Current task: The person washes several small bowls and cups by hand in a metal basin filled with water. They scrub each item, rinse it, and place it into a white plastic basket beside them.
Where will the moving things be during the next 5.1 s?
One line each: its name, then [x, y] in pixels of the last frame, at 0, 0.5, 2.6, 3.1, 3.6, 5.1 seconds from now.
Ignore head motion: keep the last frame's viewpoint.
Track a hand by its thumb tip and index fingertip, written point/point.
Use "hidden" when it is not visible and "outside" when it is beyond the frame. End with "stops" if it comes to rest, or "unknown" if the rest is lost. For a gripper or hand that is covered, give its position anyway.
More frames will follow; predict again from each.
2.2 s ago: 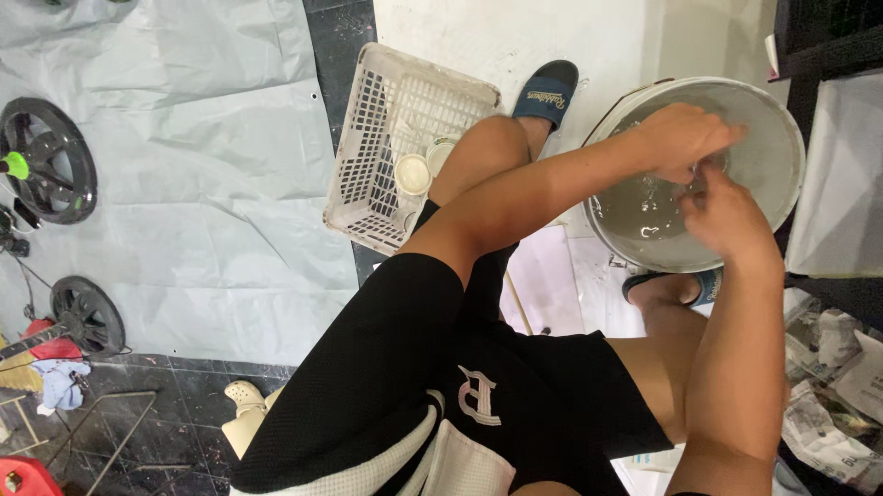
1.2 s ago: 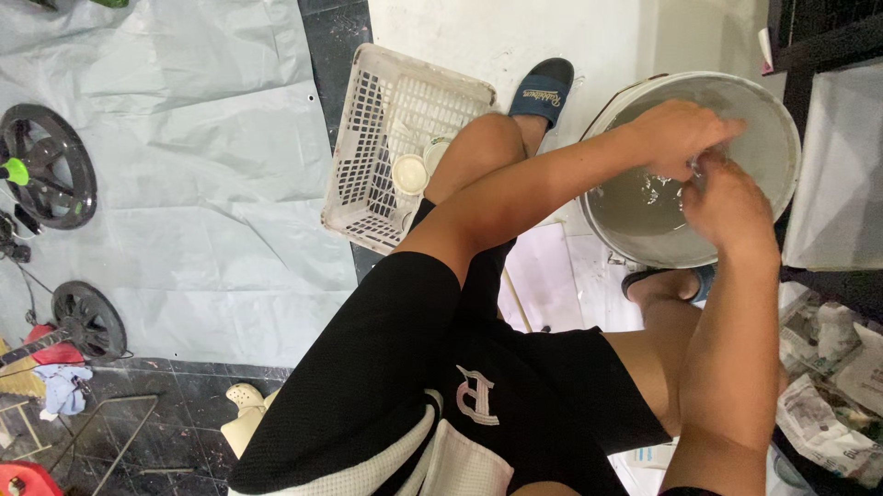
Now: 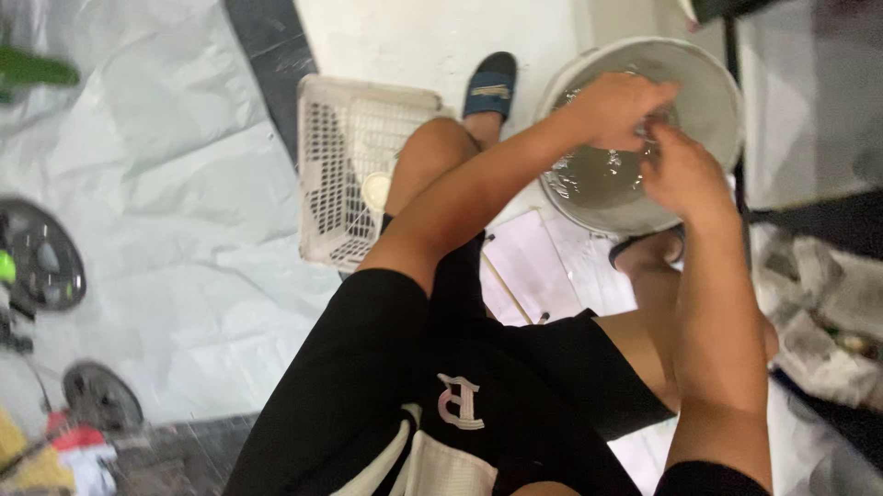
small clear glass: [650, 128] [652, 136] [370, 111] [381, 187] [393, 185] hidden
left hand: [635, 140]/[666, 96] [637, 150]/[663, 115] [388, 111]/[371, 97] [389, 194]/[379, 180] [400, 197]/[392, 180] [660, 250]/[730, 233]
right hand: [643, 163]/[646, 125] [640, 170]/[644, 137] [650, 213]/[648, 190] [590, 199]/[590, 176] [583, 201]/[586, 173] outside

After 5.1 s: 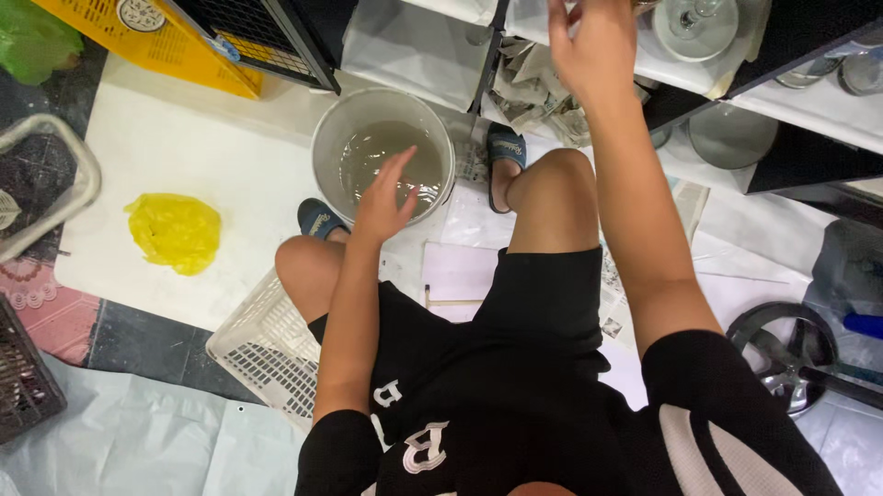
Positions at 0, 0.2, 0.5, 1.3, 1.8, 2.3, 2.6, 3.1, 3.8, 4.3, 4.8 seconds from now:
colorful striped cup: hidden hidden hidden [377, 191] [374, 180] [419, 180] [405, 165] [360, 148] [362, 151] [363, 145] [363, 162]
left hand: [414, 191]/[410, 148] [418, 194]/[415, 151] [419, 192]/[421, 164] [331, 176]/[385, 151] [390, 203]/[361, 163] [415, 199]/[397, 169] [413, 189]/[390, 147] [382, 171]/[343, 130] [364, 162]/[341, 136] [361, 161]/[344, 131] [372, 188]/[349, 143]
right hand: [559, 8]/[571, 10] outside/[577, 2] [562, 6]/[572, 11] [404, 203]/[384, 187] [386, 133]/[379, 113] [403, 143]/[395, 123] [402, 140]/[388, 124] [383, 169]/[354, 156] [388, 181]/[370, 176] [380, 174]/[364, 170] [408, 173]/[378, 169]

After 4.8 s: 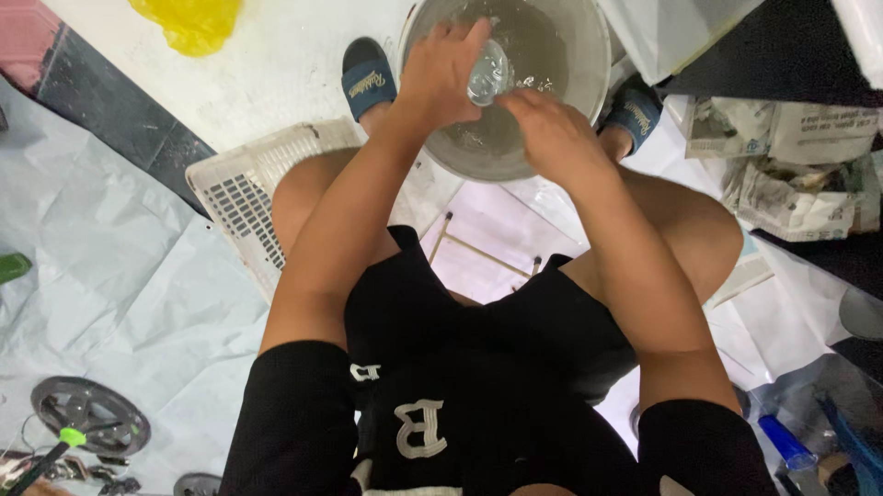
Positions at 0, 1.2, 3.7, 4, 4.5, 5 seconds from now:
colorful striped cup: [484, 72] hidden [485, 65] [490, 72] [510, 69] [513, 74]
right hand: [535, 133]/[501, 102] [501, 167]/[486, 137] [547, 89]/[522, 60] [515, 120]/[493, 71] [504, 116]/[492, 90] [507, 127]/[497, 103]

